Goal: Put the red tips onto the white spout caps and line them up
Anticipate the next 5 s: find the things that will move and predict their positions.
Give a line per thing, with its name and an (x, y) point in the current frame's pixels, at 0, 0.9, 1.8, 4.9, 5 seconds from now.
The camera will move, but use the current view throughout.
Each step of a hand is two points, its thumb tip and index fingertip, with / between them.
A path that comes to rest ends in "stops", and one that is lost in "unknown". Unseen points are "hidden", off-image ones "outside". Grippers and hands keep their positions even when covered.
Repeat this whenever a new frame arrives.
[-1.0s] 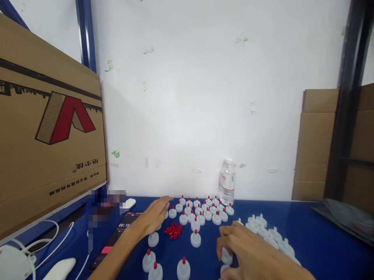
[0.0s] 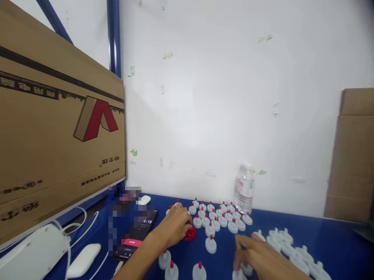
white charging cable: (84, 234) (84, 234) (84, 234) (83, 194) (99, 197)
white spout cap: (238, 275) (233, 234) (230, 240) (250, 219) (250, 219)
left hand: (191, 227)/(192, 228) (219, 233)/(223, 232) (218, 235)/(219, 250) (117, 144)/(114, 143) (129, 159)/(126, 156)
right hand: outside/(238, 274) (230, 244)/(225, 227) (229, 245)/(222, 227) (249, 216)/(247, 221) (248, 217)/(246, 222)

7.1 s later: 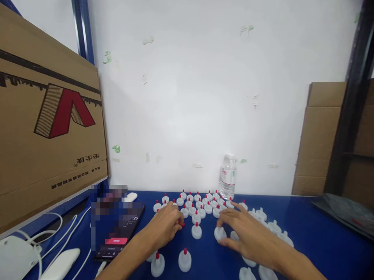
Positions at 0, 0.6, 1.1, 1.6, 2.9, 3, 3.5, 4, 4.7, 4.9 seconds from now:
white spout cap: (220, 233) (212, 227) (211, 228) (212, 222) (221, 221) stops
white spout cap: (235, 236) hidden hidden hidden (232, 236) (231, 234) (214, 225) (211, 228) (221, 224) (221, 220)
small red tip: (182, 225) (205, 222) (206, 222) (207, 217) (222, 214) stops
small red tip: hidden hidden hidden hidden hidden hidden (202, 223) (202, 224) (215, 216) (216, 219)
left hand: (179, 228)/(181, 230) (201, 222)/(206, 224) (200, 219)/(206, 226) (196, 214)/(200, 222) (184, 212)/(187, 216) (186, 212)/(190, 215) (204, 223)/(205, 226) (204, 223)/(199, 235) (176, 213)/(177, 219) (178, 222)/(178, 224)
right hand: (221, 241)/(219, 231) (213, 235)/(206, 225) (210, 234)/(204, 228) (211, 226)/(204, 223) (236, 244)/(230, 231) (233, 240)/(229, 231) (213, 232)/(206, 218) (208, 237)/(200, 219) (219, 217)/(221, 226) (218, 219)/(217, 220)

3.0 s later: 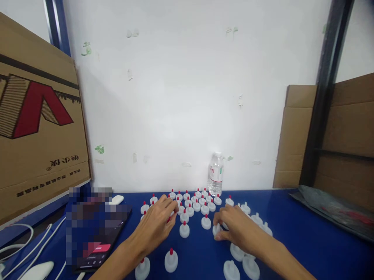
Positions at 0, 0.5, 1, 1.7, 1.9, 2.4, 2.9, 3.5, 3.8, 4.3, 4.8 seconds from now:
white spout cap: (217, 230) (199, 223) (195, 227) (206, 222) (206, 218) (204, 238) stops
white spout cap: hidden (237, 222) (237, 222) hidden hidden hidden (224, 224) (225, 217) (226, 224) (201, 210) (196, 222)
small red tip: hidden (187, 222) (186, 224) (201, 215) (202, 217) (203, 223) (204, 229) stops
left hand: (172, 213)/(177, 216) (189, 223)/(190, 225) (189, 223)/(185, 235) (162, 215)/(164, 220) (165, 224)/(165, 225) (165, 225)/(165, 228) (170, 213)/(175, 213) (176, 217)/(183, 215) (175, 216)/(182, 217) (179, 219)/(189, 211) (184, 223)/(194, 214)
right hand: (219, 237)/(215, 228) (198, 231)/(191, 217) (192, 236)/(186, 219) (205, 215)/(207, 224) (204, 217)/(203, 218) (200, 227)/(203, 226) (226, 227)/(224, 220) (220, 221)/(218, 215) (228, 224)/(225, 217) (202, 218)/(197, 204) (195, 232)/(192, 219)

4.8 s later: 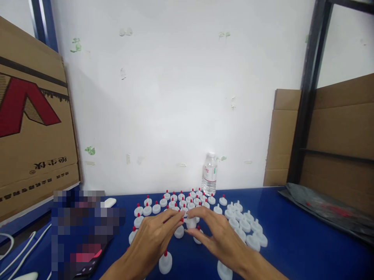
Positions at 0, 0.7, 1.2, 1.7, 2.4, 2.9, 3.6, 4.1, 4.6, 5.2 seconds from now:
white spout cap: (191, 222) (195, 210) (208, 222) stops
white spout cap: (218, 210) hidden hidden (216, 212) (196, 215) (192, 222) (207, 206) (211, 212) stops
white spout cap: hidden hidden hidden hidden (229, 210) (229, 210) (229, 210) (229, 210) (229, 210) (222, 214)
small red tip: (183, 219) (189, 209) (208, 213) stops
small red tip: hidden hidden hidden hidden (178, 212) (182, 220) (200, 206) (206, 207) (211, 207) (211, 207)
left hand: (179, 223)/(189, 214) (170, 213)/(176, 213) (162, 223)/(161, 224) (162, 226)/(163, 229) (175, 213)/(181, 213) (181, 223)/(187, 218) (168, 213)/(171, 222) (161, 218)/(160, 222) (161, 223)/(163, 223) (161, 226)/(166, 224)
right hand: (190, 232)/(187, 219) (197, 215)/(188, 205) (204, 216)/(206, 216) (215, 213)/(217, 209) (196, 221)/(191, 208) (187, 235)/(184, 215) (203, 207)/(200, 205) (211, 202)/(213, 205) (226, 201)/(226, 203) (220, 203)/(225, 208)

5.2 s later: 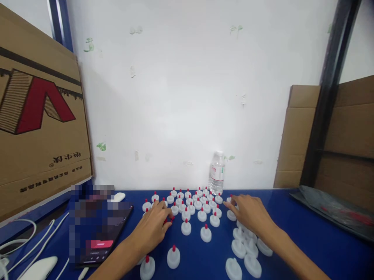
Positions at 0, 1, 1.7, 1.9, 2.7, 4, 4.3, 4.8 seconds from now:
white spout cap: (232, 214) (210, 207) (200, 223) (200, 224) (231, 205) (224, 211) stops
white spout cap: hidden hidden (240, 210) (240, 210) hidden (225, 192) (199, 213) (202, 221)
small red tip: hidden (173, 209) (188, 220) (188, 221) (225, 201) (225, 205) stops
left hand: (168, 222)/(173, 220) (171, 209)/(174, 212) (191, 221)/(192, 221) (190, 221)/(191, 235) (165, 215)/(166, 219) (176, 208)/(182, 208) (182, 217)/(193, 214) (189, 226)/(198, 225)
right hand: (228, 202)/(233, 208) (207, 209)/(204, 203) (198, 232)/(191, 216) (197, 233)/(191, 215) (228, 200)/(228, 202) (226, 195)/(222, 189) (203, 223)/(192, 210) (201, 229)/(192, 205)

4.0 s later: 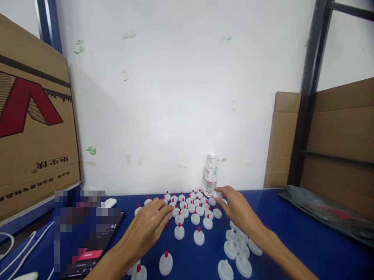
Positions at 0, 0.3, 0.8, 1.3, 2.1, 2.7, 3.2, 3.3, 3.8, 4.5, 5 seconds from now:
white spout cap: (218, 194) (192, 217) (194, 224) (193, 229) (210, 205) (220, 206) stops
white spout cap: (239, 209) (239, 209) (239, 209) (239, 209) hidden hidden (238, 206) (238, 207) (223, 191) (193, 226) (191, 231)
small red tip: hidden hidden (188, 226) (185, 229) (204, 203) hidden hidden hidden hidden hidden hidden
left hand: (169, 213)/(175, 212) (175, 221)/(186, 218) (182, 230)/(191, 229) (185, 229)/(185, 238) (165, 212)/(167, 217) (163, 225)/(166, 226) (164, 227)/(165, 231) (164, 227)/(165, 232) (162, 228)/(164, 228) (178, 229)/(178, 232) (180, 228)/(178, 231)
right hand: (219, 198)/(215, 191) (195, 226)/(185, 214) (194, 233)/(185, 208) (193, 234)/(183, 216) (209, 203)/(205, 202) (220, 201)/(221, 204) (236, 203)/(239, 205) (235, 207)/(238, 206) (222, 193)/(221, 188) (191, 236)/(188, 224) (189, 243)/(187, 229)

